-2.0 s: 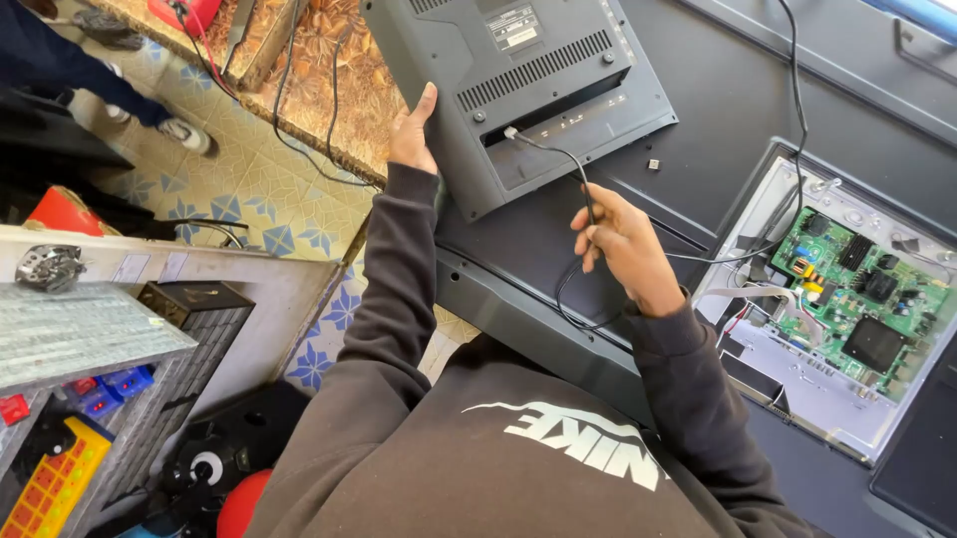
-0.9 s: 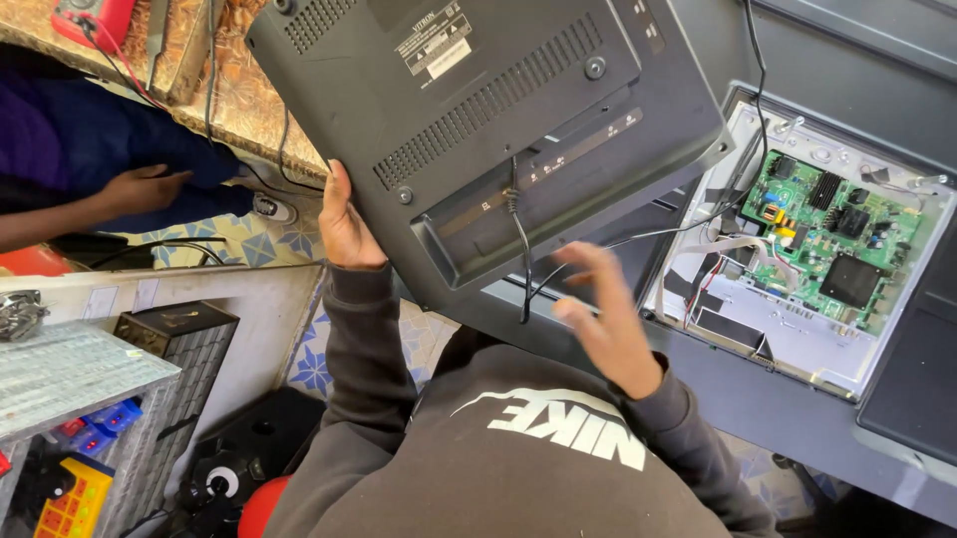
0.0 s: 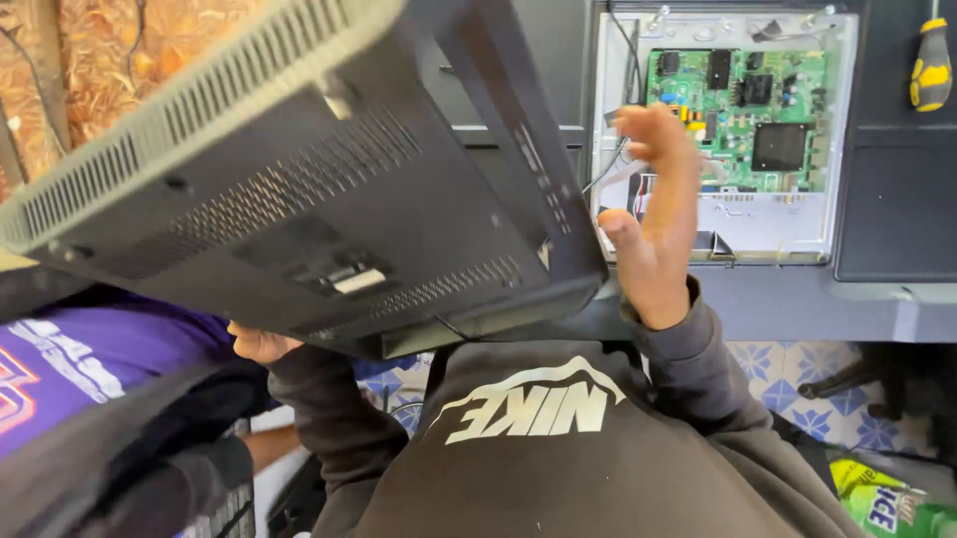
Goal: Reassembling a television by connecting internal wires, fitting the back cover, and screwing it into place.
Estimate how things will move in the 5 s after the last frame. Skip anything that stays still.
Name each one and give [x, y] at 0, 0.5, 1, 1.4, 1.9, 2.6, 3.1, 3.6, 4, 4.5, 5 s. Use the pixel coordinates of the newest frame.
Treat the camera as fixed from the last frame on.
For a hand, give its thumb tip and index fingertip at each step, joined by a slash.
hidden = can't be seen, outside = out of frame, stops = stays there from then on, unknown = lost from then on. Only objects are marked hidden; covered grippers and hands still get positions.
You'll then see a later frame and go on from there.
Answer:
black plastic TV back cover: [344, 209] [397, 241] [423, 402] [457, 413] [411, 387] [409, 385] [456, 398] [459, 365] [438, 238] stops
black power cord with white connector: [616, 149] [616, 149] [616, 149] [543, 299] [341, 279] [495, 296] [772, 214] [814, 163] [770, 123] [715, 163] [686, 156]
left hand: [267, 262]/[309, 235] [393, 256]/[424, 280] [461, 312]/[472, 301] [462, 284]/[422, 309] [184, 138]/[202, 140] [402, 91]/[442, 95] [569, 241]/[576, 247] [634, 189]/[605, 210] [645, 140]/[630, 156] [684, 177]/[669, 177] [671, 155]/[674, 155]
right hand: [609, 225]/[616, 136] [646, 294]/[625, 299] [721, 352]/[647, 356] [732, 355]/[679, 356] [750, 373]/[664, 348] [672, 361]/[594, 370] [613, 284]/[600, 307] [603, 253]/[589, 276] [645, 231]/[619, 221] [673, 208]/[661, 213] [660, 200]/[666, 216]

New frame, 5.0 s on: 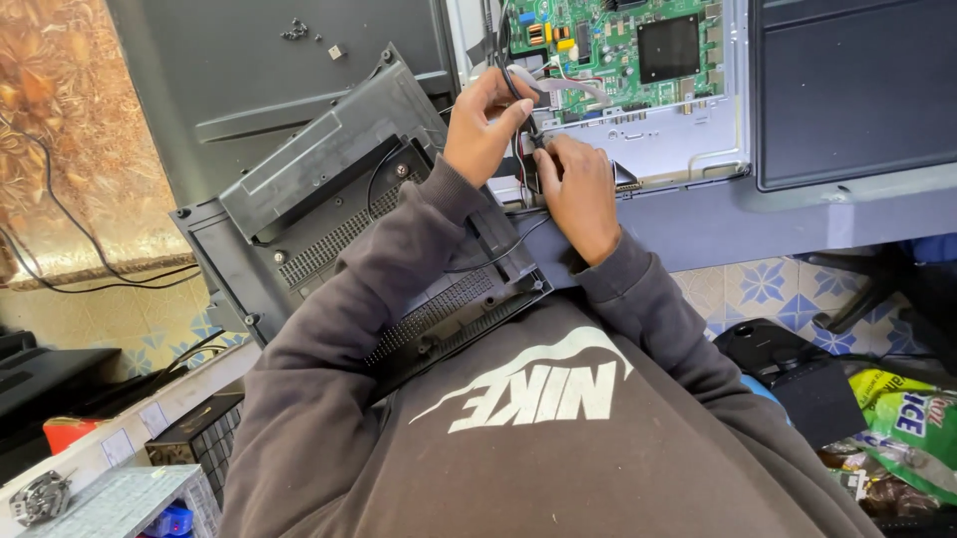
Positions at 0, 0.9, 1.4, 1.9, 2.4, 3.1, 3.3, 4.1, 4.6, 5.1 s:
black power cord with white connector: [519, 105] [521, 98] [519, 90] [522, 90] [526, 88] [525, 90] [525, 93] [518, 125] [545, 162] [536, 144]
left hand: [526, 102]/[529, 101] [530, 109]/[522, 94] [534, 109]/[516, 97] [541, 105]/[518, 99] [541, 105]/[519, 99] [538, 105]/[520, 95] [532, 106]/[519, 97] [475, 23]/outside [507, 45]/[523, 25] [527, 63]/[519, 64]
right hand: [541, 151]/[551, 167] [536, 148]/[554, 168] [534, 144]/[552, 169] [531, 142]/[544, 164] [533, 141]/[547, 165] [531, 142]/[545, 165] [531, 143]/[546, 165] [530, 138]/[556, 167] [575, 104]/[553, 73] [579, 116]/[548, 91]

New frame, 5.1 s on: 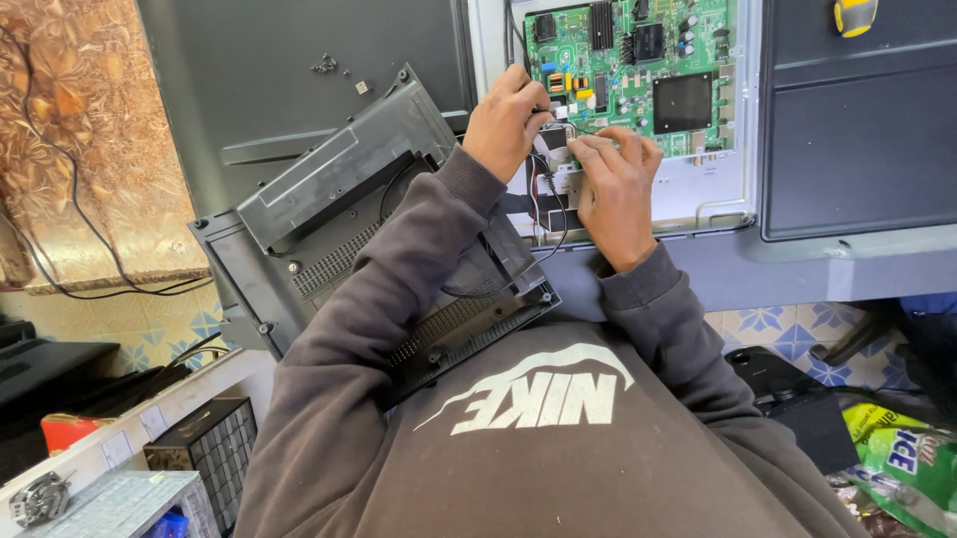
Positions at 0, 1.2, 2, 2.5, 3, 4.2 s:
left hand: [548, 110]/[541, 111] [558, 116]/[549, 111] [558, 109]/[553, 106] [554, 100]/[555, 103] stops
right hand: [598, 167]/[569, 143] [599, 127]/[604, 103] [599, 124]/[609, 90] [599, 127]/[598, 94] [596, 125]/[610, 88] [599, 125]/[611, 90]

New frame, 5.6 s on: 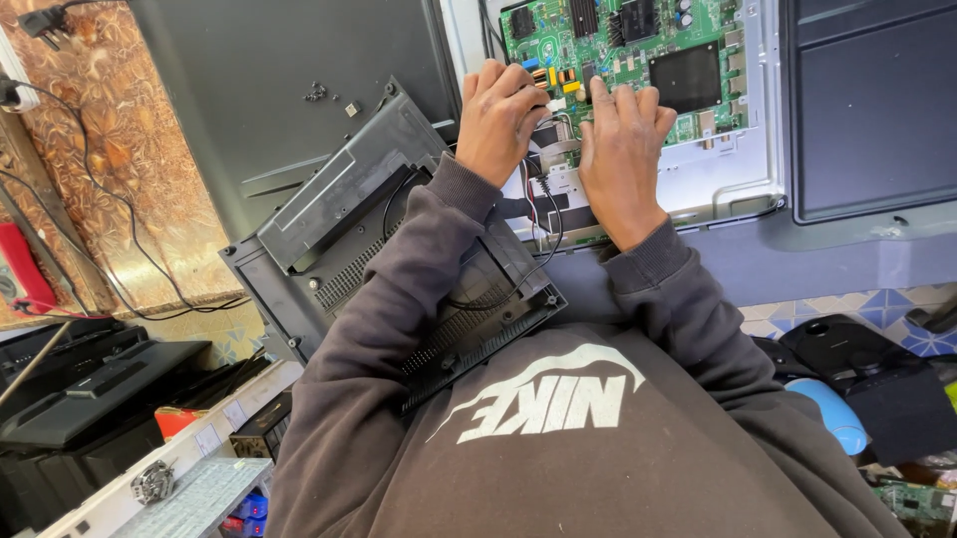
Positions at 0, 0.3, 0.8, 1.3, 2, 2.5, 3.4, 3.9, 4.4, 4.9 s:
black plastic TV back cover: [368, 247] [368, 247] [368, 247] [368, 247] [368, 247] [368, 247] [388, 263] [365, 297] [398, 272] [464, 224]
black power cord with white connector: [550, 199] [552, 197] [552, 201] [552, 201] [550, 198] [557, 194] [433, 308] stops
left hand: [549, 107]/[544, 102] [546, 103]/[543, 105] [549, 104]/[544, 106] [551, 104]/[546, 105] [555, 104]/[547, 102] [552, 105]/[542, 100] [284, 281]/[258, 291] [232, 337]/[218, 319] unknown
right hand: [584, 120]/[595, 80] [585, 120]/[596, 80] [586, 121]/[597, 81] [586, 122]/[598, 81] [582, 125]/[594, 81] [575, 117]/[581, 83] [516, 292]/[504, 252] [525, 300]/[517, 275] [495, 285]/[490, 271] [847, 72]/[716, 45]

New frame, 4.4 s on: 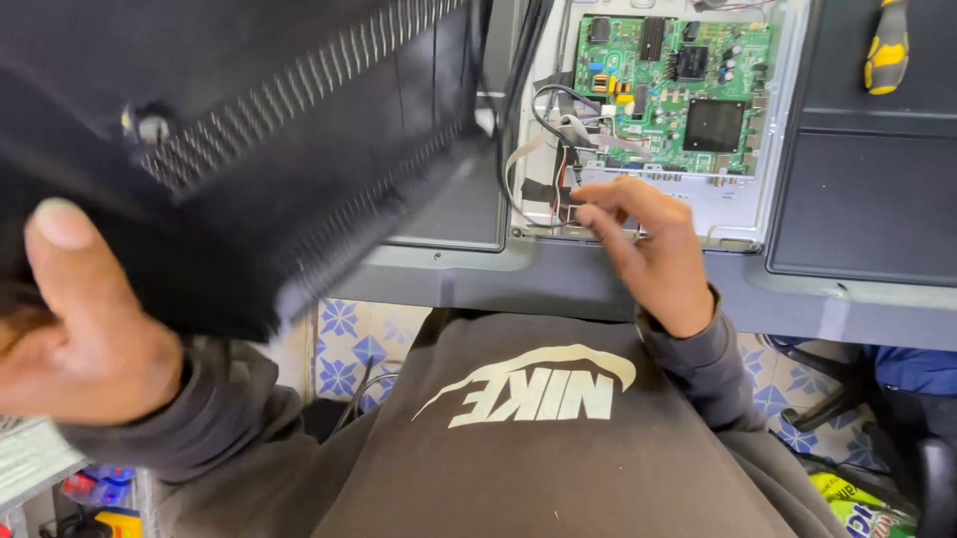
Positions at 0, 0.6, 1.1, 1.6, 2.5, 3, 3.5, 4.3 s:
black plastic TV back cover: [452, 197] [572, 148] [574, 175] [563, 170] [575, 187] [596, 176] [585, 208] [561, 263]
black power cord with white connector: [505, 172] [505, 172] [505, 172] [505, 172] [505, 172] [505, 172] [505, 172] [702, 91]
right hand: [583, 208]/[576, 198] outside/[848, 39] [773, 247]/[748, 177] [771, 240]/[755, 190] [818, 155]/[784, 102] [801, 122]/[762, 72] [797, 177]/[773, 117] [738, 152]/[703, 108]

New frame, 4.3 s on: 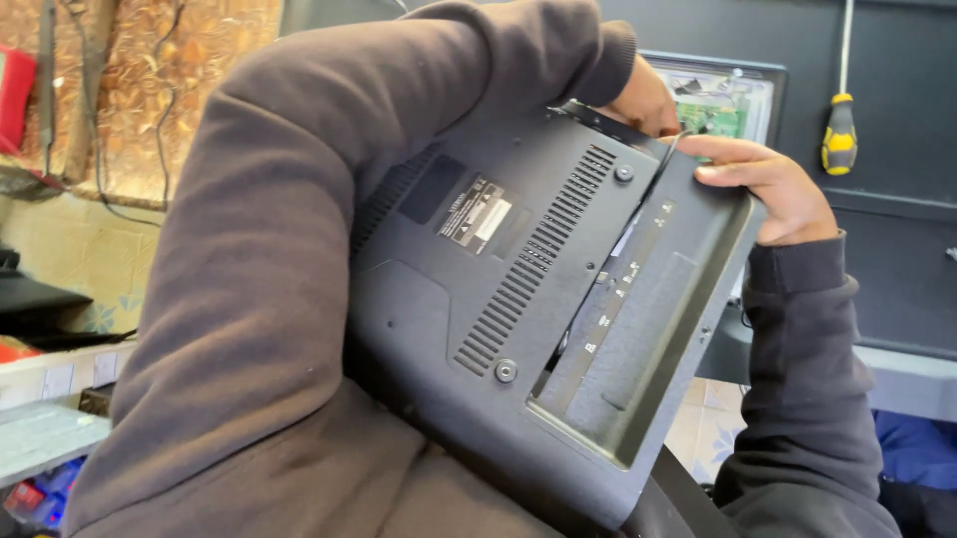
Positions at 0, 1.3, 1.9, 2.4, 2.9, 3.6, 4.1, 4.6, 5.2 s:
black plastic TV back cover: [546, 291] [619, 220] [732, 159] [759, 196] [679, 182] [677, 191] [653, 179] [646, 178] [639, 181]
black power cord with white connector: [673, 145] [760, 99] [422, 268] [400, 335] [290, 296] stops
left hand: [640, 151]/[646, 154] outside [67, 271]/[102, 281] [287, 297]/[313, 306] [301, 242]/[282, 237] [507, 229]/[522, 239] [496, 161]/[505, 157] [525, 150]/[530, 152] [530, 177]/[515, 164]
right hand: [702, 194]/[673, 157] [795, 271]/[788, 224] [831, 262]/[853, 221] [857, 284]/[877, 241] [786, 274]/[802, 240] [774, 275]/[796, 241] [758, 259]/[777, 226] [746, 266]/[766, 231] [750, 269]/[768, 235]

